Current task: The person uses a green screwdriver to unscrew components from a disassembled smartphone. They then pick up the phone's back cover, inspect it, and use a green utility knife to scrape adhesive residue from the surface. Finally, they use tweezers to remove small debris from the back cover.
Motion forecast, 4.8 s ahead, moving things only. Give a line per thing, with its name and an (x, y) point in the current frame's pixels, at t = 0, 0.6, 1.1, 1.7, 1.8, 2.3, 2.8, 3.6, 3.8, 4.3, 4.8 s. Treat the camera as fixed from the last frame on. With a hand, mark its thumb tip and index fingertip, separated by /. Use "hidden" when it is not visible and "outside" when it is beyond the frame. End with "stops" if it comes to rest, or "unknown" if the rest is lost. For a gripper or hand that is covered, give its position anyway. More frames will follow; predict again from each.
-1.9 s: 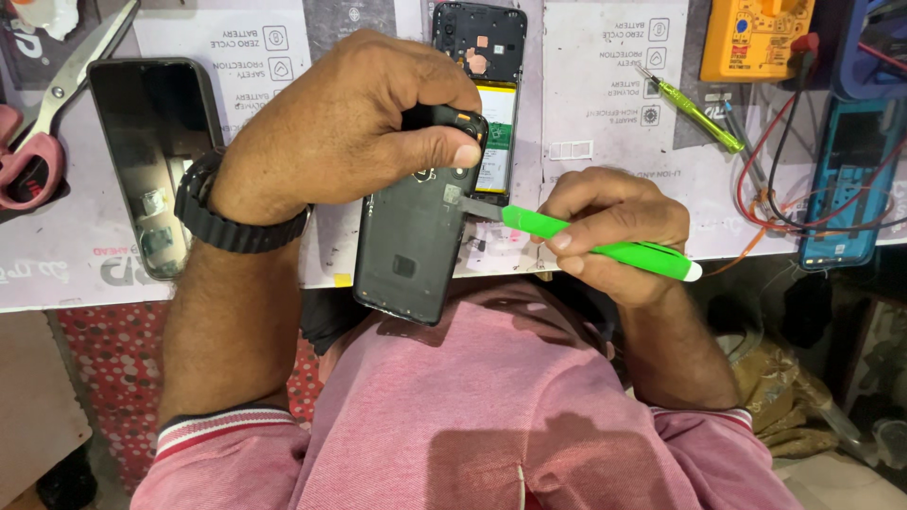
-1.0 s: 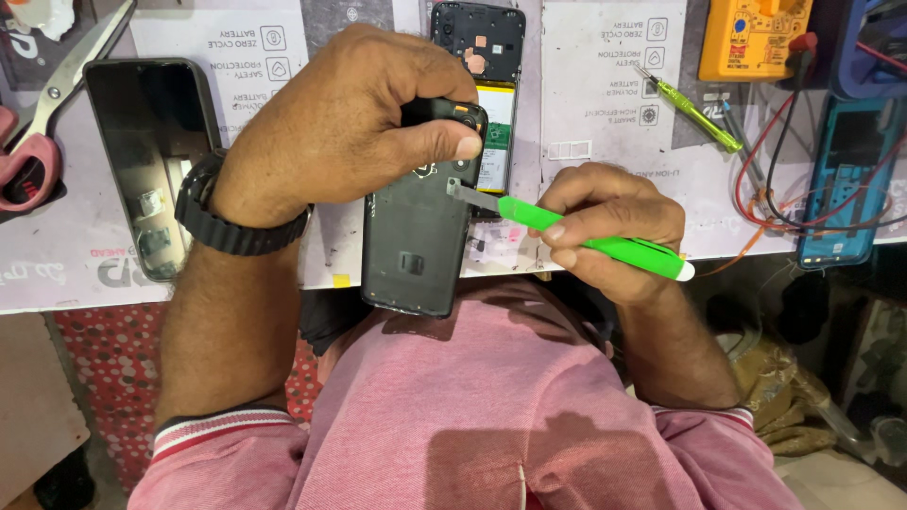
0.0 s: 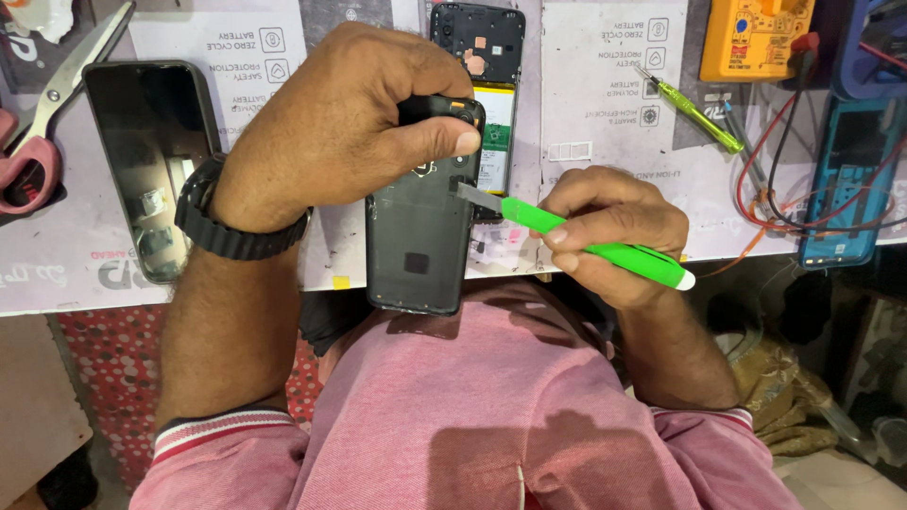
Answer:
black phone back cover: (421, 208) (422, 200) (420, 209) (426, 213) (424, 214) (423, 218) (424, 220) (418, 226) stops
green utility knife: (581, 238) (582, 232) (615, 215) (564, 149) (548, 148) (548, 153) (554, 143) (563, 241) (565, 239) (567, 239) (569, 231)
left hand: (475, 150)/(455, 118) (472, 145)/(454, 124) (462, 125)/(449, 121) (446, 111)/(451, 106) (443, 112)/(452, 109) (436, 116)/(445, 112) (436, 116)/(447, 114) (436, 128)/(449, 125) (442, 133)/(450, 132) stops
right hand: (556, 254)/(554, 237) (552, 249)/(553, 229) (607, 237)/(603, 197) (518, 173)/(530, 145) (501, 169)/(515, 146) (510, 168)/(520, 142) (532, 159)/(534, 134) (577, 269)/(548, 221) (573, 265)/(547, 216) (573, 256)/(546, 213) (578, 249)/(546, 208)

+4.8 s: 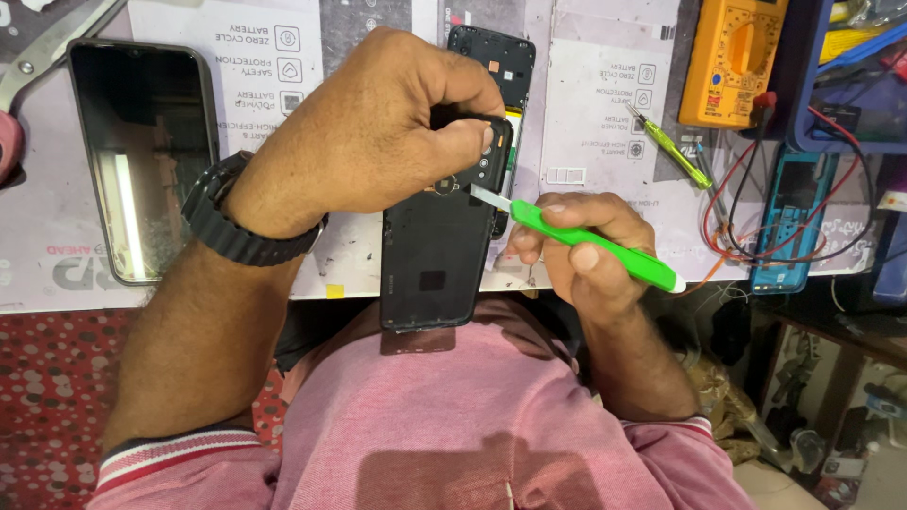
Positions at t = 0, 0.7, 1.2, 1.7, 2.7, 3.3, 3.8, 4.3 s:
black phone back cover: (441, 224) (442, 223) (441, 221) (447, 216) (476, 209) (465, 181) (460, 184) (456, 191)
green utility knife: (578, 237) (580, 236) (582, 244) (592, 180) (587, 181) (587, 160) (569, 165) (561, 168)
left hand: (479, 134)/(488, 134) (480, 130)/(484, 131) (476, 128)/(483, 132) (486, 127)/(491, 125) (508, 127)/(517, 121) (488, 100)/(492, 84) stops
right hand: (587, 253)/(557, 214) (586, 252)/(559, 213) (585, 262)/(564, 220) (567, 187)/(570, 159) (529, 189)/(560, 167) (522, 154)/(555, 137) (511, 145)/(539, 136) (511, 145)/(539, 139)

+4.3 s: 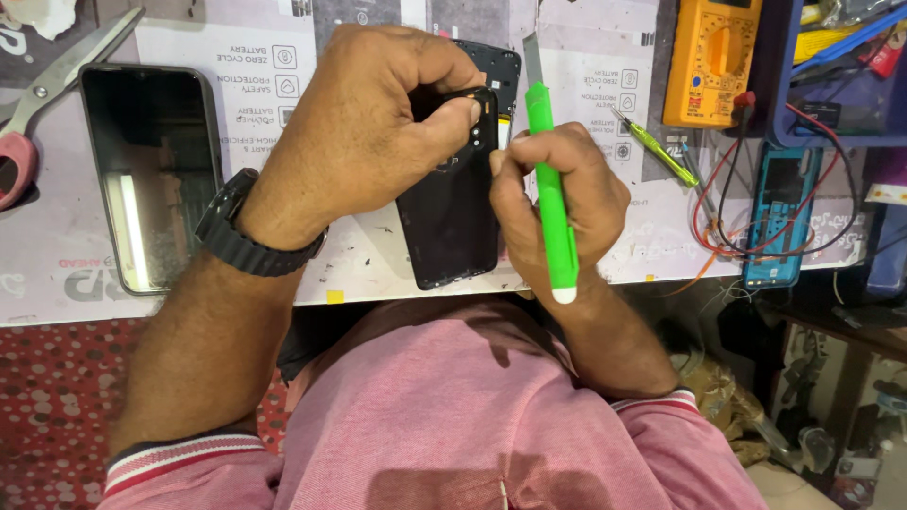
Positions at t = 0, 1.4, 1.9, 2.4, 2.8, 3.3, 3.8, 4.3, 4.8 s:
black phone back cover: (448, 195) (439, 212) (441, 213) (447, 200) (450, 202) (419, 231) (417, 242) (421, 221) (421, 207)
green utility knife: (548, 170) (572, 166) (602, 161) (629, 189) (617, 205) (612, 211) (617, 214) (608, 215) (616, 211)
left hand: (469, 107)/(471, 92) (465, 115)/(465, 115) (466, 114)/(467, 115) (465, 100)/(482, 87) (457, 100)/(471, 92) (384, 93)/(411, 98) (376, 118)/(409, 115) (354, 104)/(391, 96) (374, 98)/(390, 83)
right hand: (499, 150)/(525, 143) (511, 181)/(552, 150) (554, 177)/(590, 150) (573, 202)/(612, 179) (568, 202)/(600, 191) (567, 200)/(596, 189) (574, 208)/(600, 191) (569, 205)/(593, 194) (554, 202)/(596, 185)

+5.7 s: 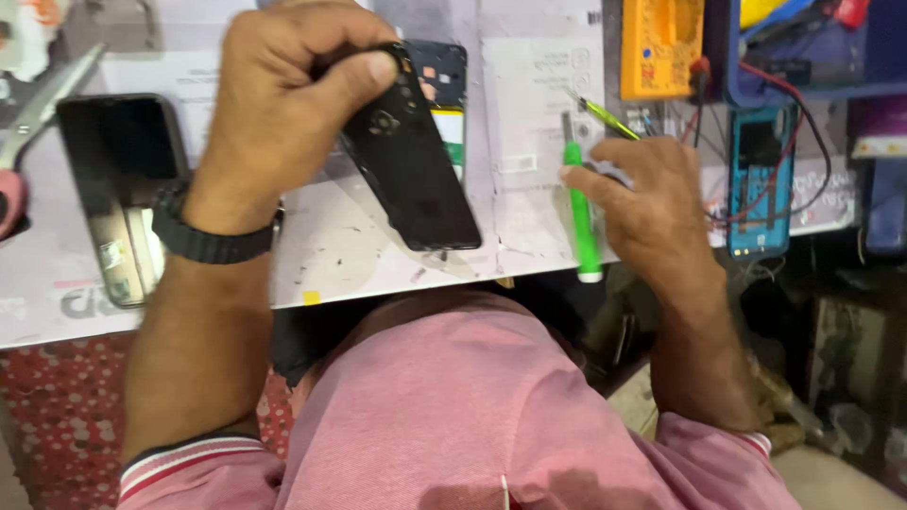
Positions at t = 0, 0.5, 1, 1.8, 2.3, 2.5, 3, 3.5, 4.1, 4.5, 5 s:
black phone back cover: (408, 150) (416, 154) (443, 166) (436, 186) (446, 156) (449, 133) (454, 127) (451, 137) (440, 136) stops
green utility knife: (578, 198) (598, 160) stops
left hand: (382, 64)/(392, 60) (383, 46)/(386, 50) (388, 88)/(396, 46) (424, 121)/(397, 78) (455, 118)/(410, 18) (463, 120)/outside (447, 115)/(390, 15) (447, 129)/(368, 32) (447, 137)/(363, 22) (448, 150)/(364, 27) (447, 145)/(358, 26)
right hand: (599, 186)/(575, 175) (479, 184)/(490, 121) (500, 157)/(482, 136) (489, 173)/(479, 149) (488, 184)/(496, 151) (495, 179)/(501, 151) (497, 176)/(501, 150) (496, 187)/(503, 159) (494, 183)/(494, 162) (489, 182)/(495, 166) (488, 173)/(496, 157)

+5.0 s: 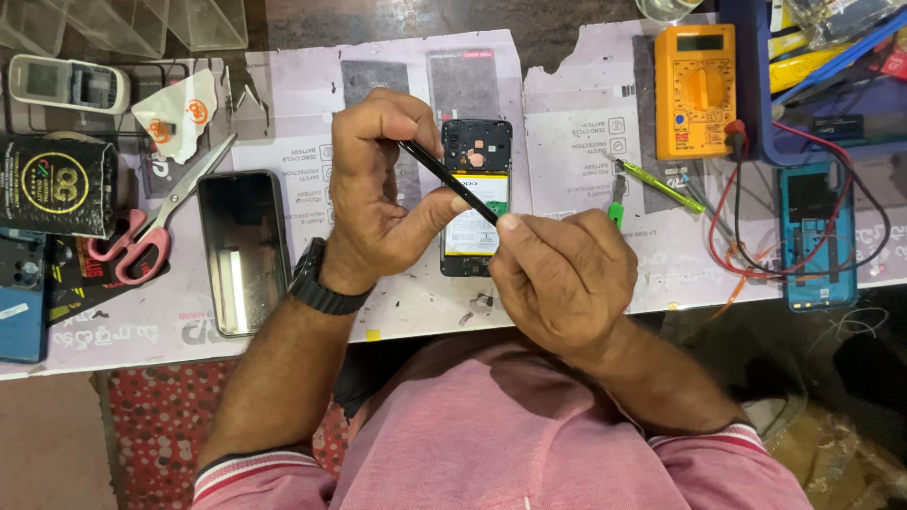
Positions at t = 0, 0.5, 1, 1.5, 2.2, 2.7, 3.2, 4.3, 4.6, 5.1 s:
black phone back cover: (468, 197) (468, 198) (476, 193) (508, 256) (502, 262) (500, 265) (483, 269) (496, 289) (492, 276) (502, 275)
left hand: (475, 206)/(410, 125) (480, 202)/(415, 128) (482, 177)/(426, 117) (450, 190)/(482, 157) (451, 180)/(474, 180) (451, 185)/(472, 187) (440, 188)/(460, 193) (448, 313)/(457, 199) (443, 301)/(457, 184) (457, 310)/(459, 193)
right hand: (509, 228)/(510, 216) (508, 223)/(510, 214) (512, 197)/(524, 183) (546, 223)/(539, 221) (545, 236)/(533, 232) (547, 242)/(533, 238) (544, 261)/(531, 244) (549, 275)/(534, 262) (540, 258)/(528, 242) (545, 247)/(532, 236)

